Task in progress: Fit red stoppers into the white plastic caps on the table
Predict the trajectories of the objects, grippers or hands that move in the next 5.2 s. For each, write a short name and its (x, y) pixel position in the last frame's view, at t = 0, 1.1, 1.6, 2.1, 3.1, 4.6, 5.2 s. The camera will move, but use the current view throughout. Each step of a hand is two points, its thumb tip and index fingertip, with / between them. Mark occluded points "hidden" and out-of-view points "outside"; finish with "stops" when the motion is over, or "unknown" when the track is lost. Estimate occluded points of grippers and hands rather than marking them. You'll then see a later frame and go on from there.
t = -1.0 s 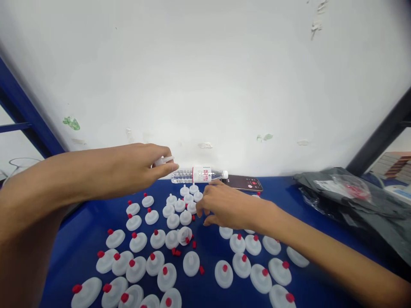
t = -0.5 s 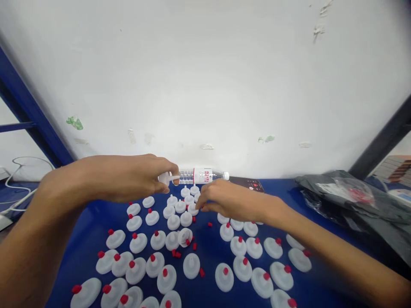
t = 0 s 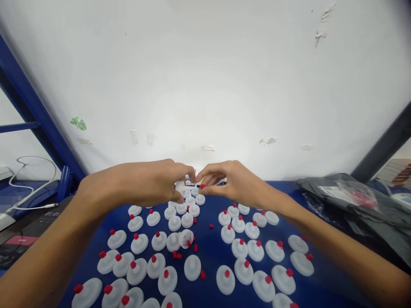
white plastic cap: (182, 187) (202, 174) (205, 175) (203, 176) (205, 174) hidden hidden
small red stopper: (202, 186) (216, 157) (213, 158) (211, 158) (205, 159) hidden hidden
left hand: (186, 199)/(189, 189) (217, 190)/(228, 148) (212, 196)/(227, 148) (219, 196)/(231, 141) (225, 191)/(234, 142) (177, 204)/(169, 202) (176, 201)/(167, 200)
right hand: (200, 193)/(194, 186) (210, 164)/(215, 161) (208, 166)/(215, 164) unknown

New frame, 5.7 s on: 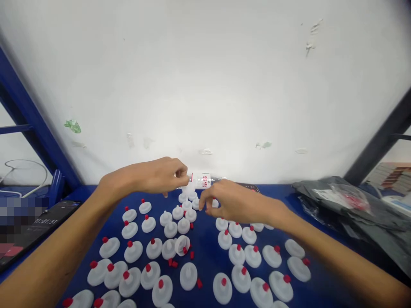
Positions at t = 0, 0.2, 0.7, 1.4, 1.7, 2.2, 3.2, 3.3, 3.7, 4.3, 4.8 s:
white plastic cap: (185, 182) (191, 175) (199, 168) (201, 165) (203, 165) (204, 168) (208, 244) (209, 244) (207, 241) stops
small red stopper: hidden hidden (210, 177) (209, 163) (212, 161) (214, 164) (209, 213) (209, 217) (207, 233) stops
left hand: (186, 182)/(173, 187) (198, 172)/(183, 180) (207, 175)/(207, 164) (209, 173)/(213, 162) (212, 172)/(215, 155) (213, 176)/(216, 144) (188, 215)/(190, 195) (188, 218)/(190, 193) (182, 222)/(186, 213) (183, 223)/(191, 210) (184, 214)/(190, 205)
right hand: (211, 212)/(200, 216) (209, 196)/(197, 195) (213, 179)/(210, 179) (210, 174)/(211, 165) (214, 164)/(219, 157) (214, 165)/(215, 163) (201, 237)/(207, 253) (205, 239)/(208, 255) (201, 216)/(207, 221) (179, 252)/(177, 244) (189, 232)/(190, 234)

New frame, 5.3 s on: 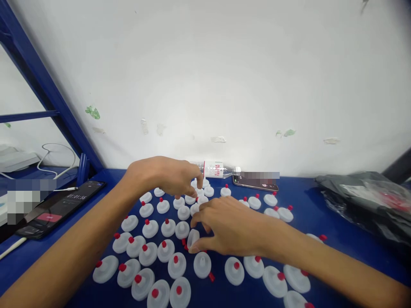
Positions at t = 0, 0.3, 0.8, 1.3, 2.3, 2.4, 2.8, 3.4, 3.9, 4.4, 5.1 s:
white plastic cap: (193, 240) (200, 218) (210, 166) (199, 158) (202, 169) (201, 170) (202, 175) (213, 165) (218, 149) (217, 187) (221, 208)
small red stopper: (198, 232) (198, 232) (198, 232) (203, 212) (212, 171) (211, 171) (211, 172) (225, 171) (228, 147) (225, 170) (222, 195)
left hand: (197, 198)/(198, 192) (199, 188)/(200, 190) (214, 163)/(209, 169) (206, 163)/(201, 157) (204, 180)/(207, 168) (204, 180)/(208, 169) (207, 188)/(211, 176) (218, 176)/(229, 143) (224, 153)/(226, 138) (195, 174)/(187, 176) (183, 200)/(177, 198)
right hand: (191, 250)/(199, 233) (196, 229)/(201, 214) (212, 178)/(215, 157) (223, 233)/(215, 243) (209, 174)/(214, 171) (210, 173)/(214, 169) (206, 177)/(212, 174) (208, 152)/(217, 160) (228, 140)/(219, 147) (208, 186)/(213, 189) (211, 203)/(212, 205)

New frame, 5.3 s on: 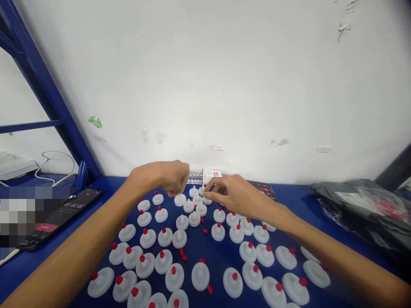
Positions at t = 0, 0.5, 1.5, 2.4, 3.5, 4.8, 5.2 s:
white plastic cap: (180, 200) (207, 172) (199, 158) (222, 150) (231, 170) hidden (235, 202)
small red stopper: (205, 231) (205, 231) hidden (236, 140) hidden hidden hidden
left hand: (182, 197)/(178, 198) (220, 178)/(221, 166) (201, 165)/(216, 144) (227, 161)/(234, 125) (225, 162)/(229, 136) (191, 204)/(189, 198) (195, 205)/(189, 204)
right hand: (202, 195)/(205, 197) (208, 167)/(210, 182) (214, 203)/(207, 210) (235, 135)/(233, 139) (233, 163)/(229, 169) (235, 211)/(229, 213) (226, 201)/(225, 205)

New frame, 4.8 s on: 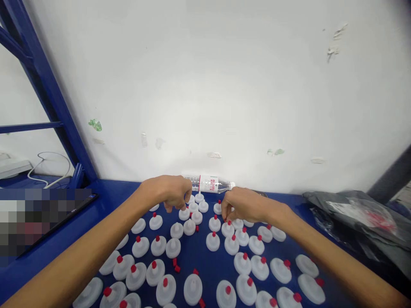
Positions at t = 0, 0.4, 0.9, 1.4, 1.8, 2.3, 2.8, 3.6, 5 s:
white plastic cap: (184, 214) (184, 213) (196, 194) (213, 163) (215, 159) (215, 166) (219, 164) (199, 251) (200, 252)
small red stopper: hidden hidden (211, 184) (217, 166) (220, 163) (223, 159) (227, 154) (200, 243) (200, 245)
left hand: (186, 211)/(185, 205) (191, 213)/(184, 211) (196, 184)/(192, 189) (218, 156)/(217, 161) (220, 153)/(212, 164) (230, 159)/(218, 167) (236, 161)/(227, 156) (189, 210)/(187, 211) (204, 215)/(199, 211)
right hand: (231, 220)/(225, 222) (222, 209)/(221, 213) (211, 186)/(212, 187) (219, 164)/(214, 165) (221, 162)/(218, 161) (220, 162)/(219, 158) (223, 158)/(222, 154) (200, 252)/(198, 249) (210, 209)/(211, 211)

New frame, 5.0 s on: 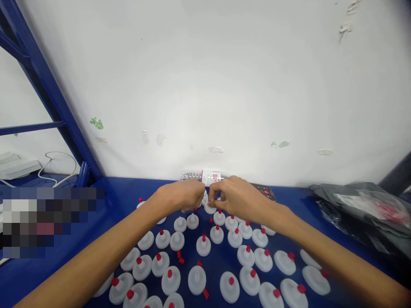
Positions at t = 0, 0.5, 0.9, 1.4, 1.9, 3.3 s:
white plastic cap: hidden hidden hidden (205, 175) (208, 170) (184, 213)
left hand: (206, 209)/(201, 205) (202, 219)/(199, 214) (208, 217)/(201, 213) (210, 185)/(214, 189) (224, 174)/(221, 177) (190, 214)/(185, 209)
right hand: (212, 204)/(213, 205) (216, 202)/(216, 204) (221, 198)/(222, 200) (208, 189)/(215, 181) (210, 172)/(215, 160) (212, 218)/(208, 224)

